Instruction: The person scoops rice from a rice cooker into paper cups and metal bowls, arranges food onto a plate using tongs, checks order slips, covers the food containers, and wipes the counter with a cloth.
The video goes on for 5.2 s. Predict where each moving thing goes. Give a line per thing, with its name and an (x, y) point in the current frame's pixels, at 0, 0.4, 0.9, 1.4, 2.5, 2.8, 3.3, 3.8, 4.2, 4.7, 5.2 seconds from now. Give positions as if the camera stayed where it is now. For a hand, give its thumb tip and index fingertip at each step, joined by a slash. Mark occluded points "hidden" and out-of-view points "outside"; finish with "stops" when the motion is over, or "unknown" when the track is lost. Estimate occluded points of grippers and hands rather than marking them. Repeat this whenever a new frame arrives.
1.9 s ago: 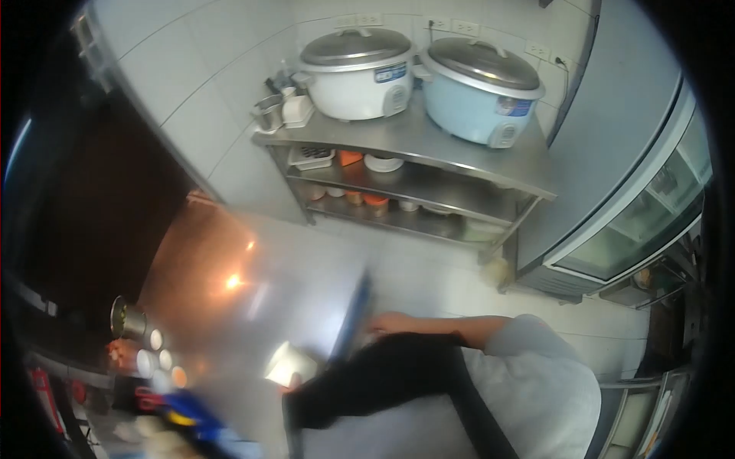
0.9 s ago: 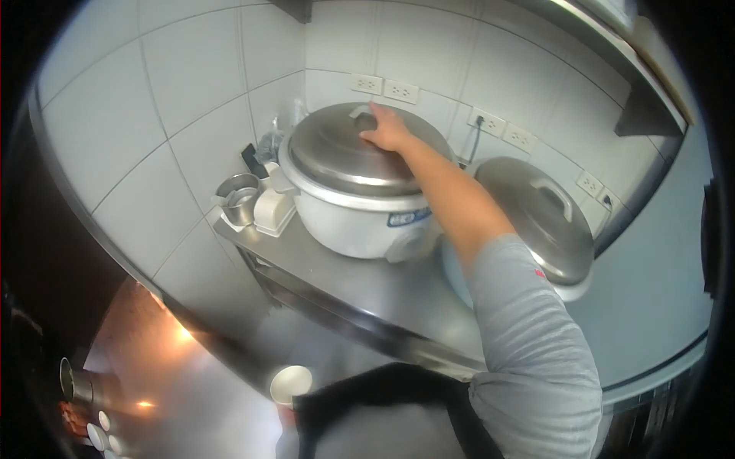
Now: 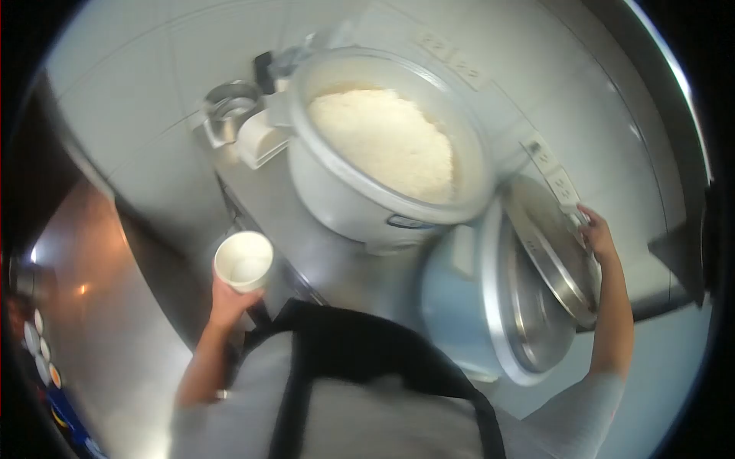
white paper cup: (243, 263) (183, 224) (123, 243) (131, 203) (341, 49) (341, 49) (340, 51) (340, 50) (341, 49) (389, 74) (376, 77)
steel rice cooker lid: (554, 249) (525, 201) stops
translucent white rice paddle: (227, 112) (227, 112) (256, 76) (298, 32) (362, 139) (378, 169) (419, 125) (372, 160) (374, 182) (449, 82) (430, 48)
left hand: (260, 290)/(234, 252) (198, 246)/(177, 218) (137, 253)/(126, 238) (144, 221)/(136, 202) (352, 77)/(322, 36) (349, 77)/(321, 37) (352, 77)/(321, 35) (350, 78)/(318, 33) (350, 79)/(322, 35) (381, 104)/(374, 50) (380, 97)/(380, 64)
right hand: (581, 229)/(578, 206) (553, 166)/(552, 149) (195, 106)/(196, 103) (274, 7)/(276, 5) (390, 105)/(393, 110) (387, 132)/(384, 133) (428, 112)/(421, 114) (373, 149)/(372, 150) (384, 168)/(375, 161) (461, 70)/(458, 67) (457, 29)/(456, 27)

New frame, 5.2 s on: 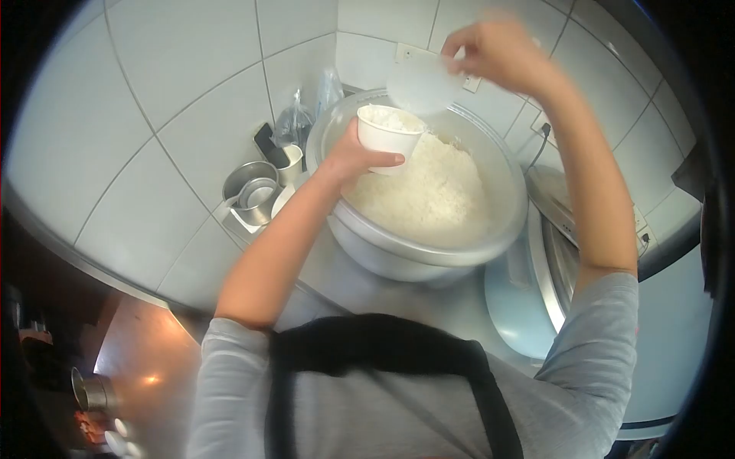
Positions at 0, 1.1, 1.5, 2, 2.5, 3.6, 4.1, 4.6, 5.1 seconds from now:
white paper cup: (389, 138) (379, 123) (257, 156) (206, 304) (223, 261) (257, 311) (228, 293) (224, 296) (217, 305)
steel rice cooker lid: (557, 207) (557, 207) (557, 207) (557, 207) (557, 207) (588, 189) (579, 219) (589, 219) (589, 219)
translucent white rice paddle: (423, 81) (402, 95) (314, 57) (252, 176) (267, 172) (267, 172) (267, 172) (267, 172) (254, 169)
left hand: (403, 162)/(386, 119) (398, 165)/(359, 100) (285, 194)/(238, 146) (228, 316)/(193, 300) (241, 280)/(219, 260) (285, 330)/(239, 304) (253, 309)/(212, 289) (246, 310)/(216, 295) (239, 313)/(218, 304)
right hand: (452, 69)/(449, 66) (443, 83)/(443, 81) (318, 65)/(289, 57) (219, 151)/(221, 153) (418, 174)/(391, 156) (611, 157)/(611, 142) (609, 197)/(604, 182) (325, 95)/(322, 87) (264, 162)/(267, 161)

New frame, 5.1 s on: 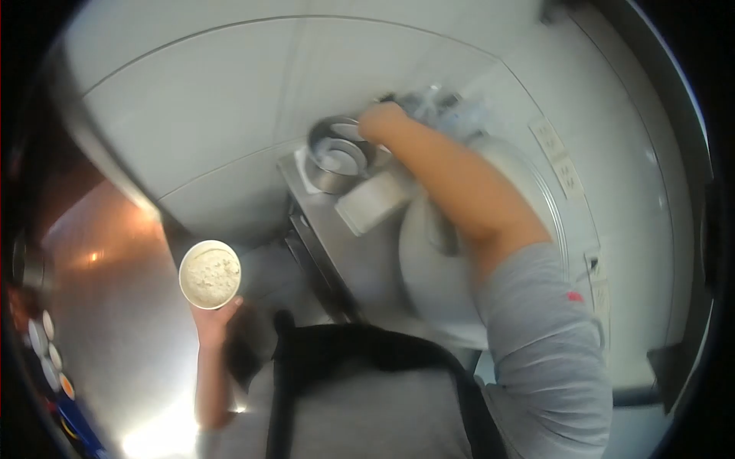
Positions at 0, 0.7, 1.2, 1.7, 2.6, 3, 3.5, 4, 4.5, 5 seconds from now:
white paper cup: (211, 274) (560, 190) (563, 201) (558, 206) (560, 211) (564, 218) (537, 203) (123, 383) stops
translucent white rice paddle: (351, 132) (463, 206) (549, 283) (590, 281) (609, 255) (635, 254) (658, 243) (560, 195) (585, 214) (565, 221)
left hand: (237, 301)/(212, 271) (555, 244)/(538, 160) (557, 252)/(546, 166) (549, 253)/(543, 166) (552, 258)/(545, 171) (551, 261)/(553, 174) (522, 270)/(501, 157) (150, 391)/(106, 379) (167, 291)/(165, 283) (341, 150)/(352, 139)
right hand: (369, 134)/(371, 135) (516, 196)/(513, 197) (498, 304)/(499, 306) (602, 287)/(598, 287) (622, 275)/(620, 264) (634, 280)/(633, 269) (666, 252)/(666, 231) (579, 212)/(578, 204) (591, 230)/(592, 224) (577, 238)/(574, 235)

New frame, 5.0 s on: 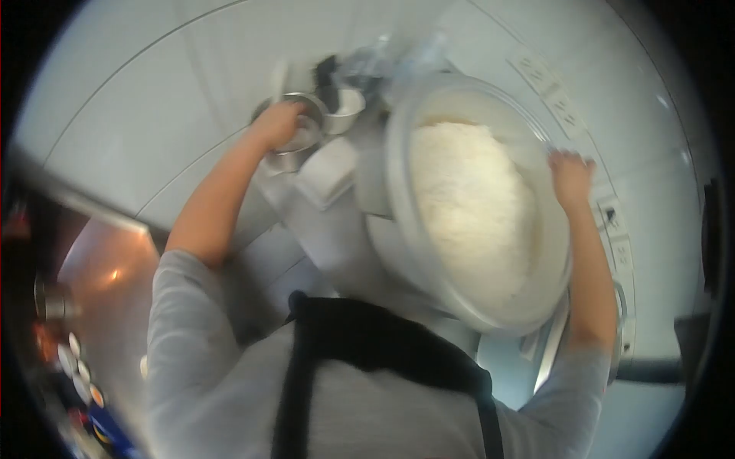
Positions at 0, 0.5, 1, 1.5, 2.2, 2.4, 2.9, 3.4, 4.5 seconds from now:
translucent white rice paddle: (540, 147) (505, 187) (514, 194) (499, 186) (494, 149) (483, 174) (467, 237) (458, 248) (508, 117)
small metal bowl: (299, 134) (294, 132) (291, 129) (296, 126) (293, 123) (294, 123) (287, 114) (267, 110) (502, 127)
left hand: (293, 122)/(303, 109) (288, 111)/(290, 108) (282, 113)/(290, 102) (281, 121)/(302, 102) (271, 119)/(297, 99) (273, 120)/(299, 101) (266, 112)/(276, 90) (232, 114)/(271, 98) (502, 100)/(529, 115)
right hand: (558, 165)/(555, 161) (525, 193)/(524, 193) (536, 195)/(535, 195) (512, 195)/(513, 195) (510, 160)/(513, 162) (500, 179)/(502, 182) (490, 245)/(497, 245) (485, 264)/(485, 259) (572, 187)/(561, 158)

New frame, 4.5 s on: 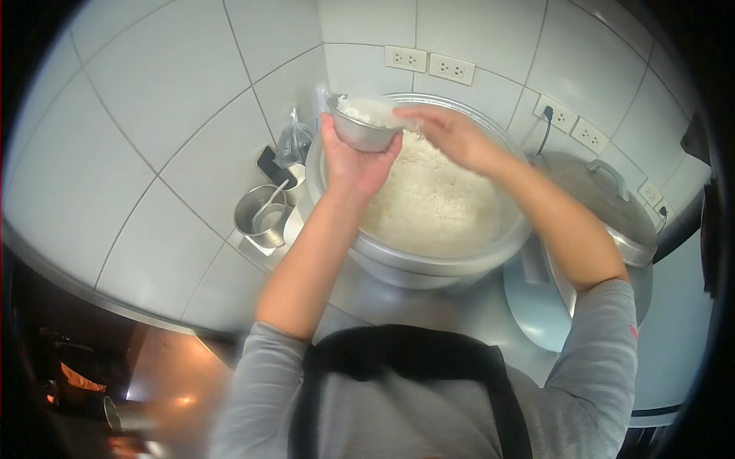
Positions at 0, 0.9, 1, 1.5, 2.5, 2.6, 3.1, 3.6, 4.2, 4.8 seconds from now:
steel rice cooker lid: (599, 204) (599, 204) (599, 204) (599, 204) (599, 204) (599, 204) (599, 204) (642, 197) (458, 175) (433, 163)
translucent white rice paddle: (379, 112) (353, 113) (353, 132) (361, 117) (255, 177) (250, 211) (269, 208) (269, 208) (269, 208) hidden
small metal bowl: (366, 124) (337, 135) (342, 134) (315, 118) (205, 303) (215, 335) (225, 324) (289, 325) outside outside
left hand: (325, 115)/(364, 104) (300, 129)/(336, 110) (304, 131)/(341, 113) (274, 128)/(304, 96) (180, 319)/(188, 291) (192, 348)/(197, 323) (203, 332)/(214, 317) (260, 342)/(278, 315) outside outside
right hand: (418, 120)/(398, 109) (384, 134)/(370, 123) (375, 152)/(362, 145) (371, 126)/(356, 117) (269, 174)/(243, 174) (250, 197)/(238, 201) (401, 88)/(405, 73) (660, 180)/(656, 162) (487, 115)/(472, 98) (443, 117)/(429, 96)

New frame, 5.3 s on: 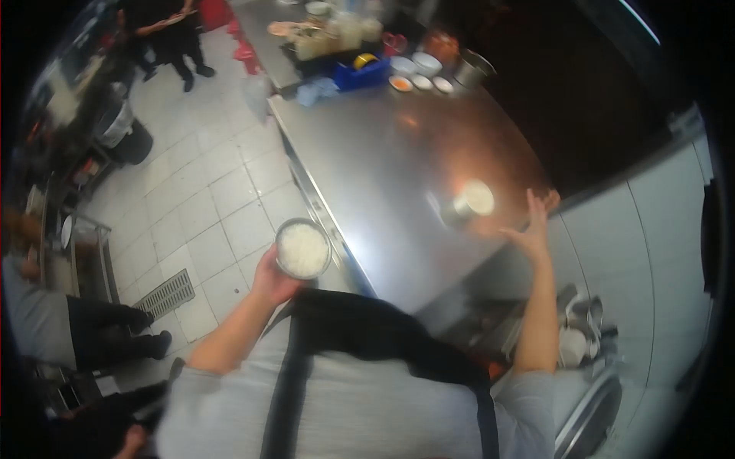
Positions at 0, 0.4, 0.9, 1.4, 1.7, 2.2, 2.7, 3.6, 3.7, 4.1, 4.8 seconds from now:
white paper cup: (473, 201) (463, 201) (279, 80) (244, 27) (282, 8) (299, 6) stops
small metal bowl: (302, 249) (193, 219) (173, 120) (181, 99) (193, 55) (244, 12) (258, 8) stops
metal tongs: hidden hidden hidden hidden hidden hidden hidden (301, 22) (298, 10) (284, 6) (283, 3)
left hand: (271, 242)/(301, 235) (176, 225)/(194, 212) (154, 129)/(174, 120) (167, 102)/(178, 103) (184, 53)/(191, 57) (238, 6)/(242, 11) outside (275, 1)/outside (279, 1)/outside (281, 1)/outside (271, 2)/outside
right hand: (505, 234)/(532, 193) (455, 202)/(471, 177) (284, 89)/(274, 64) (247, 30)/(239, 19) (276, 12)/outside (292, 9)/outside (301, 2)/(304, 2) (289, 22)/(302, 23) (284, 13)/(297, 14) (281, 7)/(287, 6) (284, 2)/(287, 3)

